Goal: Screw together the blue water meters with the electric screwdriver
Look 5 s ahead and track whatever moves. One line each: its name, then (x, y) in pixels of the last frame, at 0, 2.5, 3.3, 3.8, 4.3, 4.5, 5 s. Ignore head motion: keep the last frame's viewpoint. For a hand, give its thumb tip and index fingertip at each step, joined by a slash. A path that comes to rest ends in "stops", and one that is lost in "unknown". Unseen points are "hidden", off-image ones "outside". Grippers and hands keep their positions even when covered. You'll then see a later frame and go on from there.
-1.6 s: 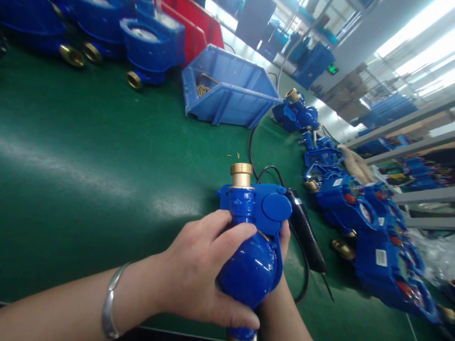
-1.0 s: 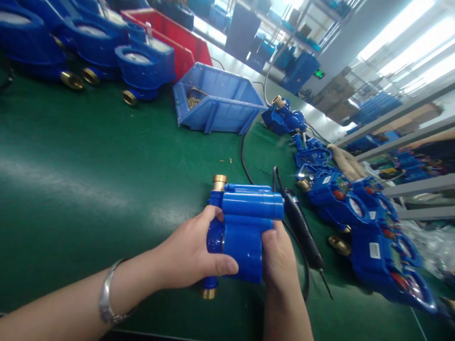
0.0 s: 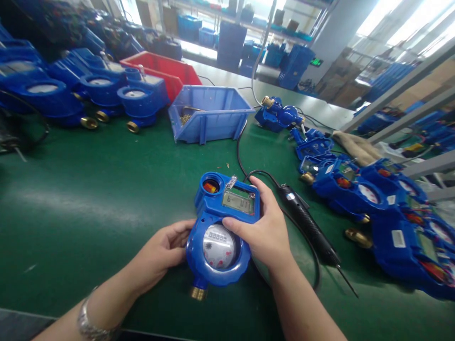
blue water meter with brass fittings: (222, 232) (219, 245) (213, 249) (213, 246) (220, 243) (223, 243) (231, 247)
left hand: (201, 250)/(206, 224) (203, 275)/(224, 229) (215, 280)/(220, 246) (217, 290)/(219, 245) (222, 294)/(221, 246) (222, 293)/(219, 241) (204, 243)/(214, 219)

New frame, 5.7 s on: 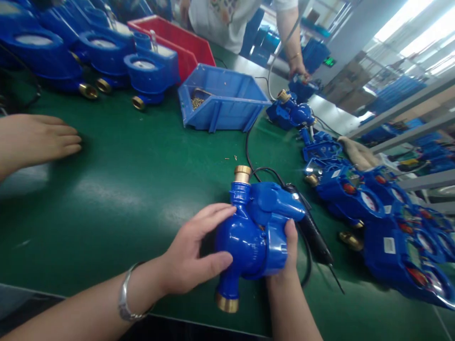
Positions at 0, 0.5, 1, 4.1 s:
blue water meter with brass fittings: (255, 235) (263, 258) (263, 259) outside
left hand: (232, 256)/(238, 210) (239, 302)/(254, 244) (245, 312)/(261, 253) (305, 214)/(274, 189)
right hand: (286, 214)/(253, 202) (288, 219)/(245, 219) (287, 219)/(246, 217) outside

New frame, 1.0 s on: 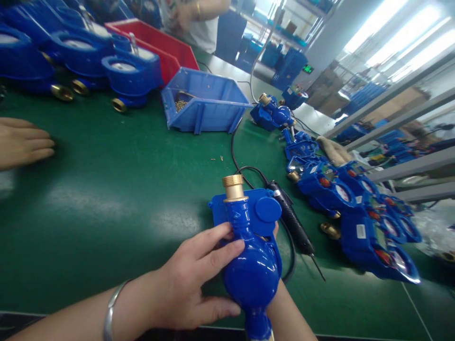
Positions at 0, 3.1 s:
blue water meter with brass fittings: (250, 254) outside
left hand: (229, 303)/(241, 243) (282, 205)/(255, 184)
right hand: (269, 212)/(232, 213) outside

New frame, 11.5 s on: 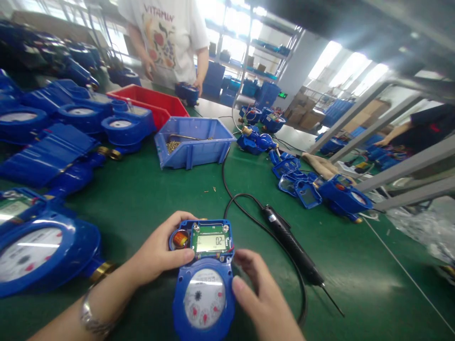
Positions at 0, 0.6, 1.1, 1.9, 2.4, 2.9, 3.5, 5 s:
blue water meter with brass fittings: (204, 277) (206, 277) (206, 278) (213, 290) (224, 321) (224, 321) (224, 321) (207, 283)
blue display cover with clear window: (289, 185) (289, 183) (290, 187) (272, 223) (274, 229) (315, 248) (260, 256) (193, 243)
left hand: (198, 249)/(197, 222) (199, 256)/(199, 223) (202, 269)/(210, 239) (201, 260)/(213, 245) (268, 228)/(264, 217) (277, 263)/(261, 198) (244, 223)/(232, 185) (170, 208)/(198, 225)
right hand: (229, 283)/(231, 253) (279, 192)/(285, 185) (283, 189)/(288, 188) (302, 196)/(299, 185) (323, 209)/(298, 184) (310, 215)/(262, 201) (269, 224)/(233, 224) (206, 262)/(207, 202)

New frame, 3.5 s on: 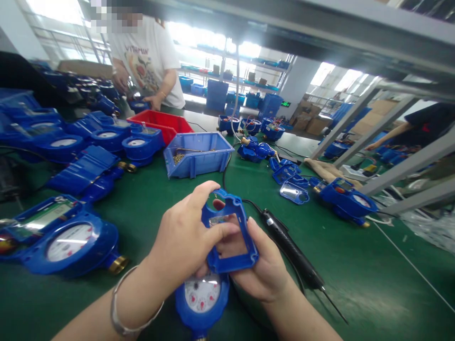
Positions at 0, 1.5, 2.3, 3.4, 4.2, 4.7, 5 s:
blue water meter with brass fittings: (203, 287) (201, 272) (197, 266) (201, 269) (215, 261) (212, 249) (211, 246)
blue display cover with clear window: (229, 232) (184, 226) (189, 230) (195, 233) (210, 304) hidden hidden
left hand: (229, 217)/(220, 186) (173, 209)/(197, 225) (171, 229)/(199, 225) (197, 247)/(199, 228) (205, 295)/(221, 225) (185, 251)/(179, 223) (203, 239)/(211, 244)
right hand: (244, 214)/(216, 214) (201, 253)/(199, 201) (207, 255)/(194, 215) (213, 213)/(207, 223) (229, 293)/(224, 223) (238, 270)/(226, 257) (227, 269)/(221, 266)

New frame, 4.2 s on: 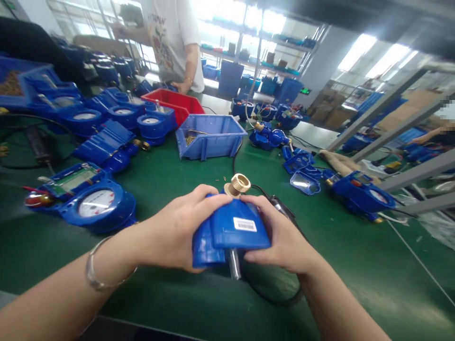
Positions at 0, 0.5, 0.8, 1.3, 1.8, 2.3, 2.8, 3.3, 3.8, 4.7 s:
blue water meter with brass fittings: (227, 230) (222, 224) (221, 222) (219, 220) (213, 216) (208, 213) (201, 202) stops
small brass screw: (221, 174) (221, 174) (221, 174) (221, 174) (221, 174) (221, 174) (221, 174) hidden hidden (215, 189)
left hand: (216, 257)/(235, 199) (197, 223)/(191, 199) (214, 213)/(220, 220) (213, 218)/(222, 219) (210, 215)/(214, 220) (205, 208)/(214, 218) (194, 197)/(197, 201) stops
right hand: (239, 259)/(237, 199) (245, 245)/(235, 231) (235, 243)/(230, 239) (250, 228)/(232, 216) (220, 219)/(218, 222) (206, 218)/(203, 215) (225, 172)/(229, 172) (218, 179)/(221, 174) (218, 180)/(221, 176) (218, 197)/(217, 194)

